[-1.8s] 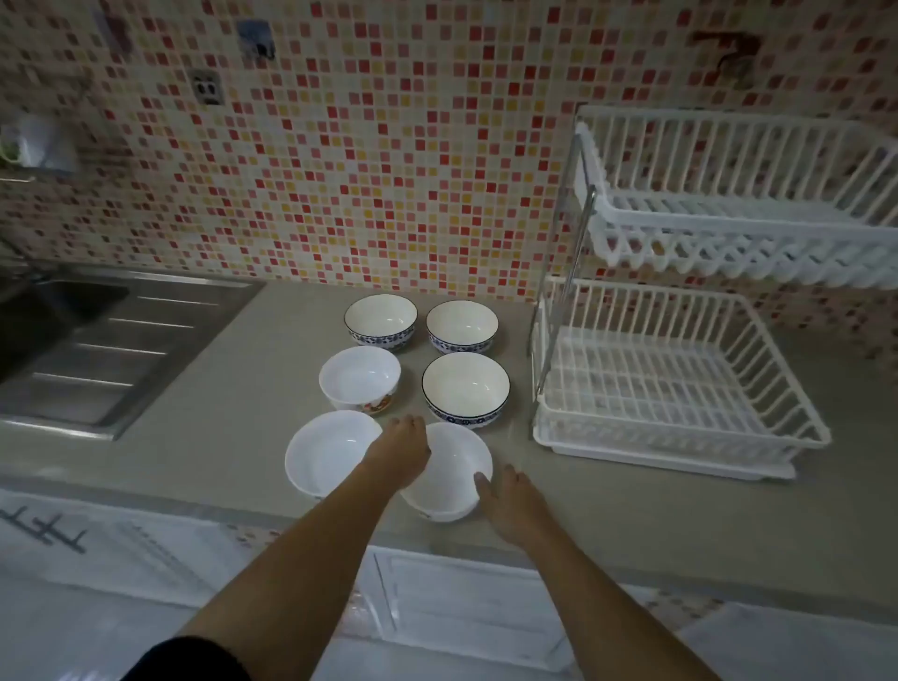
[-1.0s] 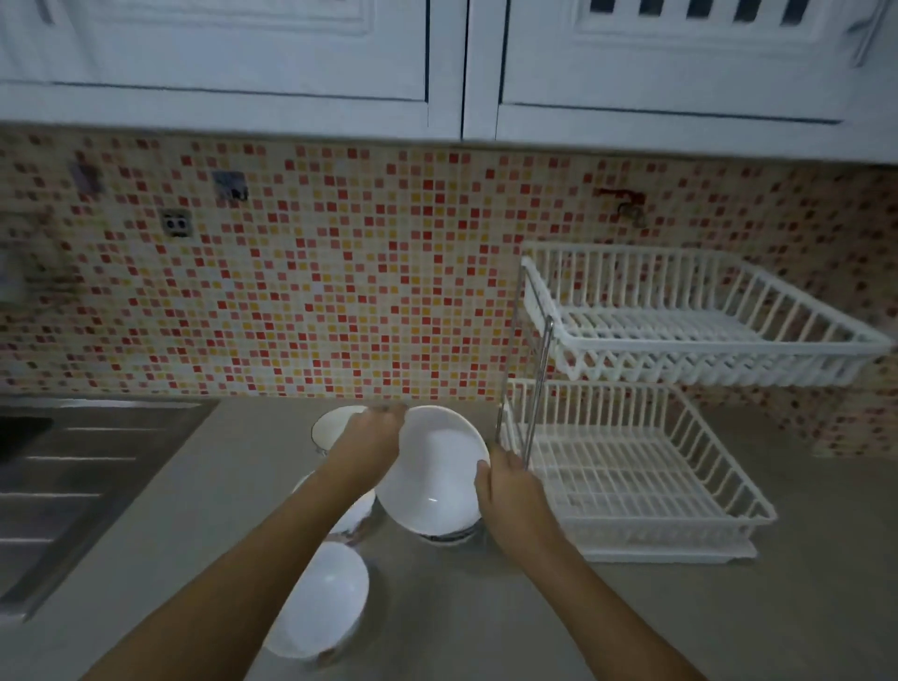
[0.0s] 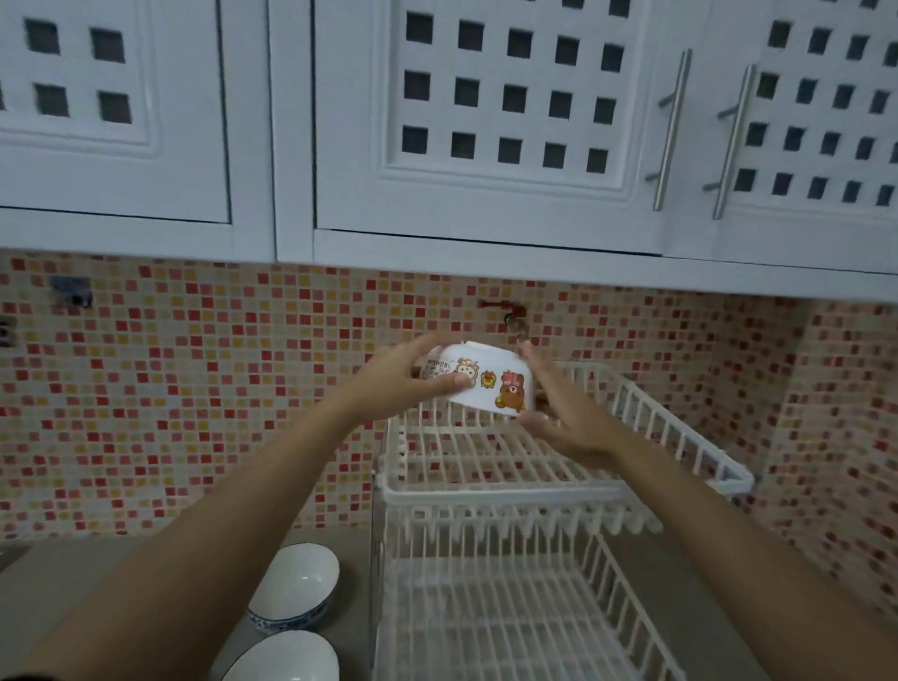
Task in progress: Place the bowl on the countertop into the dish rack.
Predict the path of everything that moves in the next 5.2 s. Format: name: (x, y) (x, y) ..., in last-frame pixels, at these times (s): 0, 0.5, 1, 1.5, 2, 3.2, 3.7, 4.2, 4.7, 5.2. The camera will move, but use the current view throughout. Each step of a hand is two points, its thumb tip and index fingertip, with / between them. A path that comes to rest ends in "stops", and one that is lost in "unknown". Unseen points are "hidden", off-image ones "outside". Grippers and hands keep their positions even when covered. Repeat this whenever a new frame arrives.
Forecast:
white bowl with cartoon bears: (480, 378) (480, 415) (474, 428) (465, 440) stops
white bowl with green cartoon print: outside outside outside outside outside outside (232, 369) (474, 361) (501, 367) (486, 389)
left hand: (473, 379)/(463, 336) (473, 432)/(459, 378) (465, 453)/(452, 397) (435, 394)/(421, 354) (121, 475)/(101, 441) outside (216, 377)/(228, 344) (448, 332)/(447, 259) (464, 373)/(471, 318) (476, 425)/(462, 362)
right hand: (502, 413)/(516, 342) (493, 435)/(487, 380) (491, 449)/(482, 392) (464, 385)/(469, 358) (155, 464)/(203, 418) outside (294, 383)/(331, 360) (486, 372)/(514, 319) (519, 415)/(518, 346) (503, 440)/(496, 361)

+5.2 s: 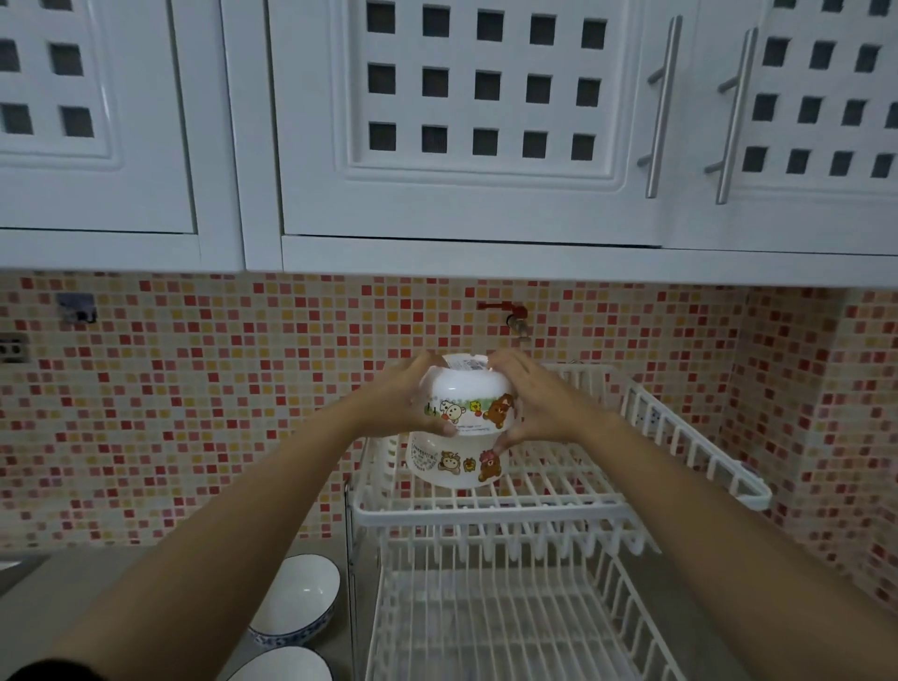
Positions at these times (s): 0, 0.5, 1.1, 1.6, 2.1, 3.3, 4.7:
white bowl with green cartoon print: (467, 397) (460, 428) (430, 441) stops
small white cartoon bowl: outside outside outside outside outside (219, 379) (465, 400)
left hand: (458, 436)/(447, 369) (450, 467)/(439, 392) (335, 385)/(320, 347) (78, 538)/(68, 508) outside (142, 411)/(163, 379) (447, 445)/(450, 377)
right hand: (490, 452)/(484, 366) (489, 456)/(477, 403) (355, 391)/(367, 352) (134, 558)/(182, 508) outside (231, 387)/(285, 370) (504, 465)/(486, 387)

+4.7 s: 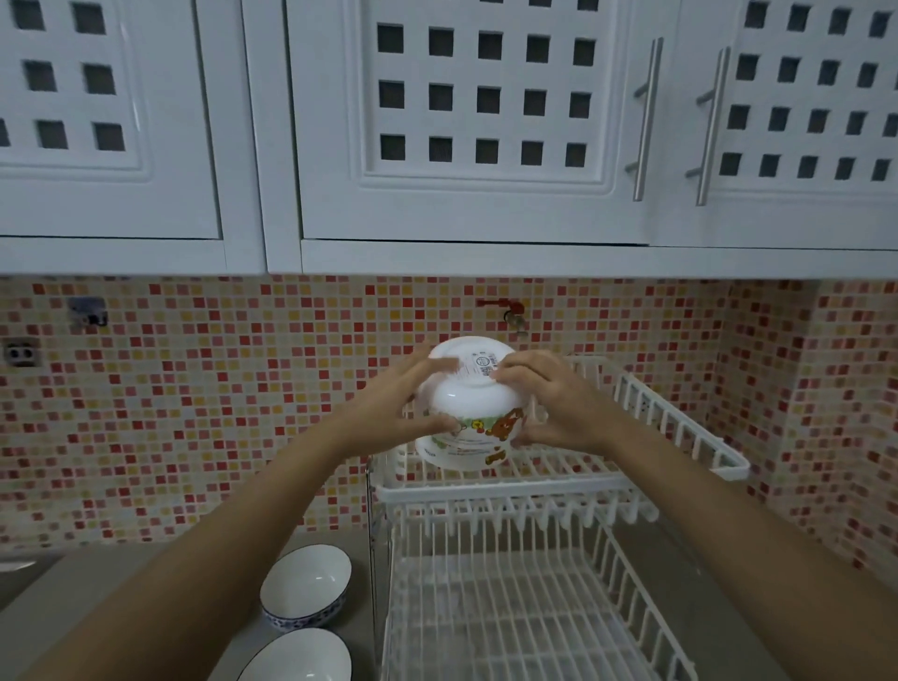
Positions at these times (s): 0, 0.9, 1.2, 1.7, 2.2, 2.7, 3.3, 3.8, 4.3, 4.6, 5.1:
small white cartoon bowl: (471, 389) (476, 426) stops
large bowl with blue geometric band: (297, 659) (297, 659) (297, 659) (297, 659) (297, 659) outside (170, 617) (281, 382) (614, 321) (628, 360) (611, 406)
left hand: (459, 428)/(459, 367) (448, 477)/(455, 421) (423, 416)/(431, 368) (225, 458)/(226, 418) (228, 656)/(222, 626) outside (118, 567)/(132, 543) (182, 358)/(206, 307) (579, 319)/(573, 279) (644, 381)/(609, 338) (622, 424)/(589, 382)
right hand: (510, 447)/(492, 376) (522, 457)/(497, 412) (507, 411)/(482, 351) (246, 483)/(294, 418) (299, 648)/(342, 624) outside/(358, 667) (220, 625)/(244, 537) (373, 376)/(375, 309) (657, 343)/(652, 281) (655, 365)/(648, 312) (642, 454)/(591, 372)

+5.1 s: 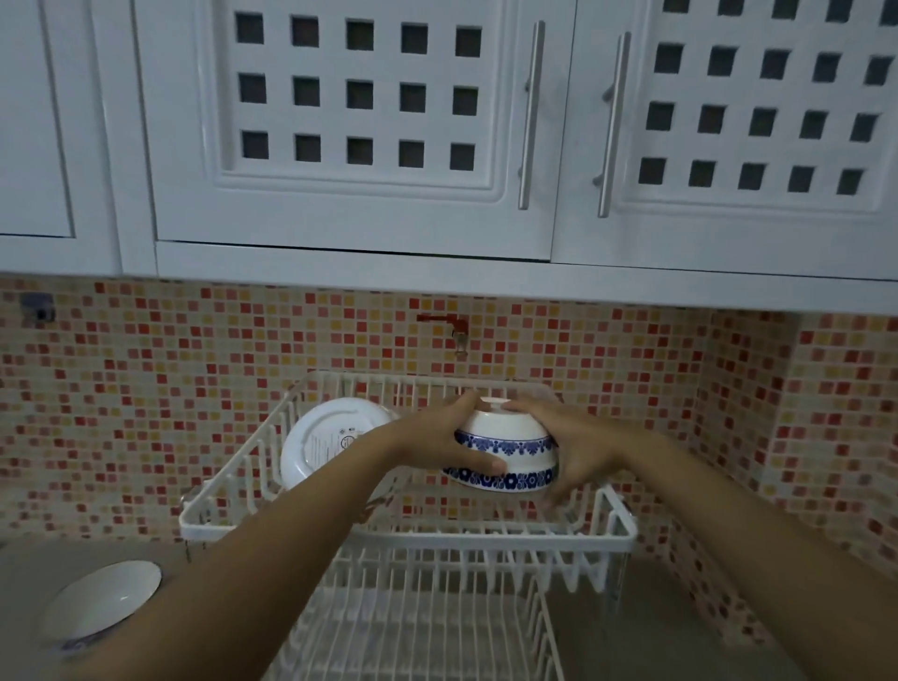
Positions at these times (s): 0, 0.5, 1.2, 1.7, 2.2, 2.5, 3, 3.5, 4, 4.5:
large bowl with blue geometric band: (501, 445) (487, 465) (485, 479) stops
blue floral bowl: (101, 605) (101, 605) (101, 605) (101, 605) (101, 605) (93, 607) (101, 594) (62, 466) (126, 422) (385, 387)
left hand: (504, 468)/(490, 414) (488, 499)/(479, 434) (452, 413)/(449, 363) (117, 402)/(115, 369) outside (39, 590)/(22, 608) (23, 616)/(35, 607) outside (5, 387)/(19, 408) (313, 329)/(310, 344)
right hand: (533, 504)/(495, 403) (525, 511)/(497, 414) (488, 440)/(489, 378) (121, 416)/(184, 367) (88, 536)/(135, 507) (119, 576)/(158, 557) (137, 581)/(152, 553) (110, 443)/(122, 459) (193, 400)/(197, 429) (456, 344)/(451, 351)

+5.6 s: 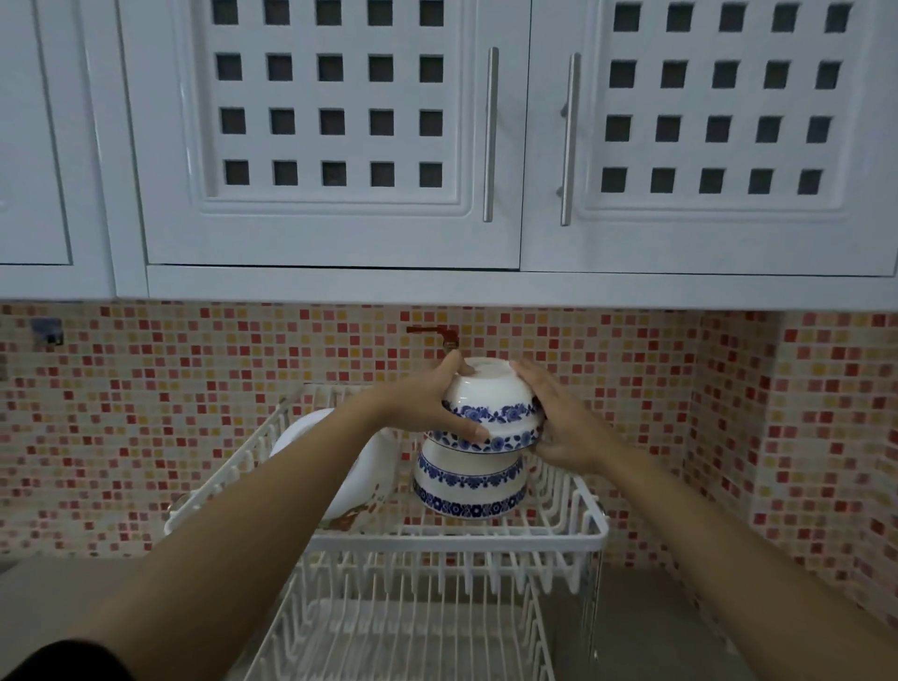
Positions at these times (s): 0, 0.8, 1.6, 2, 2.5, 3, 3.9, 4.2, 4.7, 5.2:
blue floral bowl: (487, 406) (480, 448) (460, 452) stops
blue floral bowl: (218, 620) (218, 620) (218, 620) (218, 620) (218, 620) (210, 623) (110, 507) (78, 437) (271, 403) (478, 393)
left hand: (487, 436)/(477, 376) (477, 482)/(461, 418) (397, 387)/(391, 351) (135, 403)/(147, 370) (69, 512)/(80, 491) (168, 617)/(151, 626) (24, 490)/(56, 483) outside/(12, 419) (179, 404)/(209, 372) (384, 349)/(437, 360)
right hand: (513, 442)/(510, 357) (496, 486)/(488, 419) (437, 405)/(452, 363) (146, 411)/(193, 371) (130, 502)/(186, 477) (228, 610)/(273, 612) (132, 517)/(159, 507) (110, 441)/(130, 437) (301, 384)/(327, 381) (543, 352)/(496, 373)

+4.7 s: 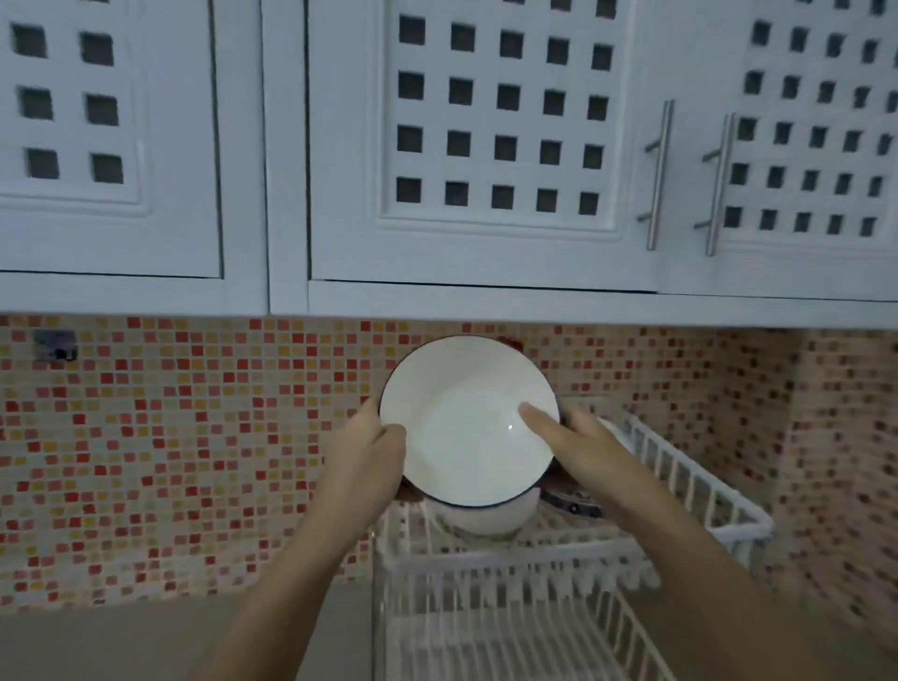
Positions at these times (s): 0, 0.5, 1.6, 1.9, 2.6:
blue floral bowl: (467, 421) (651, 406) (594, 452) (590, 462) (587, 471)
left hand: (397, 427)/(415, 394) (629, 369)/(623, 377) (623, 516)/(638, 416) (623, 523)/(625, 416) (627, 527)/(595, 409)
right hand: (523, 403)/(518, 398) (778, 371)/(697, 388) (666, 483)/(649, 437) (663, 490)/(642, 449) (658, 508)/(617, 410)

